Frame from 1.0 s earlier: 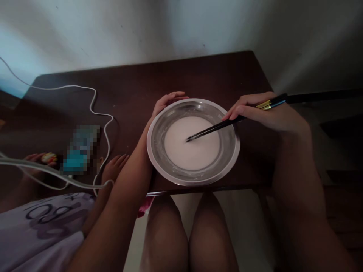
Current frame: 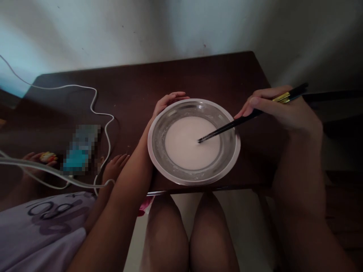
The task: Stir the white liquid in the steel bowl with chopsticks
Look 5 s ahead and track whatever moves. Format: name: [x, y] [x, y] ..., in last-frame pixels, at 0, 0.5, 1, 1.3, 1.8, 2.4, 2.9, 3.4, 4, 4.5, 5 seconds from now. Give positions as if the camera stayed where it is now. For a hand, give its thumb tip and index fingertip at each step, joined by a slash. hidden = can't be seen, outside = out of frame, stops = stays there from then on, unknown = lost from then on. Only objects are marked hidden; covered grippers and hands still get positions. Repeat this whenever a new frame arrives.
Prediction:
black chopsticks with gold bands: [254, 114] [246, 121] [238, 123] [252, 116] [244, 120] [243, 114] [249, 113] [251, 114] [242, 117] [248, 116] [245, 116]
right hand: [244, 105]/[241, 117] [240, 109]/[239, 121] [237, 113]/[236, 123] [244, 106]/[242, 117] [240, 109]/[238, 120] [241, 106]/[237, 116] [242, 105]/[240, 116] [244, 104]/[242, 117] [239, 108]/[237, 118] [242, 105]/[240, 117] [241, 105]/[238, 116]

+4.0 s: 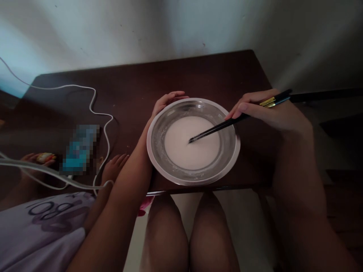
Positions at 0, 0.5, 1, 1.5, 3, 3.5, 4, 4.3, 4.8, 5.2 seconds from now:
black chopsticks with gold bands: [240, 118] [247, 117] [243, 116] [246, 119] [243, 119] [246, 114] [250, 112] [243, 114] [251, 113] [248, 113]
right hand: [238, 108]/[236, 119] [240, 106]/[239, 118] [239, 106]/[237, 117] [239, 107]/[239, 119] [238, 107]/[236, 118] [242, 103]/[237, 115] [244, 102]/[239, 114] [240, 104]/[238, 116] [244, 101]/[241, 115] [243, 102]/[240, 114]

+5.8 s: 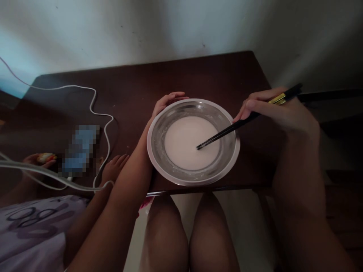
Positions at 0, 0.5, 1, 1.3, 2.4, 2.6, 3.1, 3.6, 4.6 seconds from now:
black chopsticks with gold bands: [250, 118] [242, 121] [241, 117] [247, 120] [247, 121] [248, 114] [249, 119] [240, 122] [252, 115]

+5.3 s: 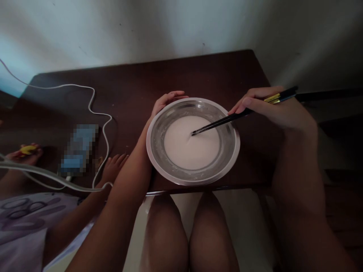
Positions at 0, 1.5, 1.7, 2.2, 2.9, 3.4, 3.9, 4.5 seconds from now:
black chopsticks with gold bands: [245, 113] [239, 120] [251, 113] [249, 117] [251, 114] [247, 118] [240, 122] [249, 113]

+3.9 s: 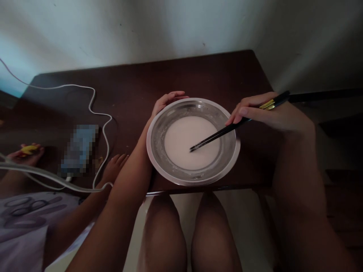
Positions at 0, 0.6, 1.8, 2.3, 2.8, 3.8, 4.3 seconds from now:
black chopsticks with gold bands: [240, 123] [248, 113] [248, 114] [246, 116] [243, 115] [245, 119] [244, 120]
right hand: [238, 111]/[236, 122] [243, 103]/[241, 115] [242, 104]/[241, 116] [242, 105]/[239, 116] [241, 105]/[238, 116] [240, 108]/[238, 120] [240, 108]/[239, 120]

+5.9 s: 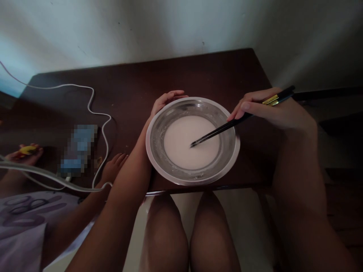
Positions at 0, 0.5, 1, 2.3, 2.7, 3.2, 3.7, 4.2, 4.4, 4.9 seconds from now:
black chopsticks with gold bands: [243, 118] [248, 116] [246, 115] [248, 118] [247, 115] [246, 115] [243, 115] [254, 113] [237, 121] [243, 113]

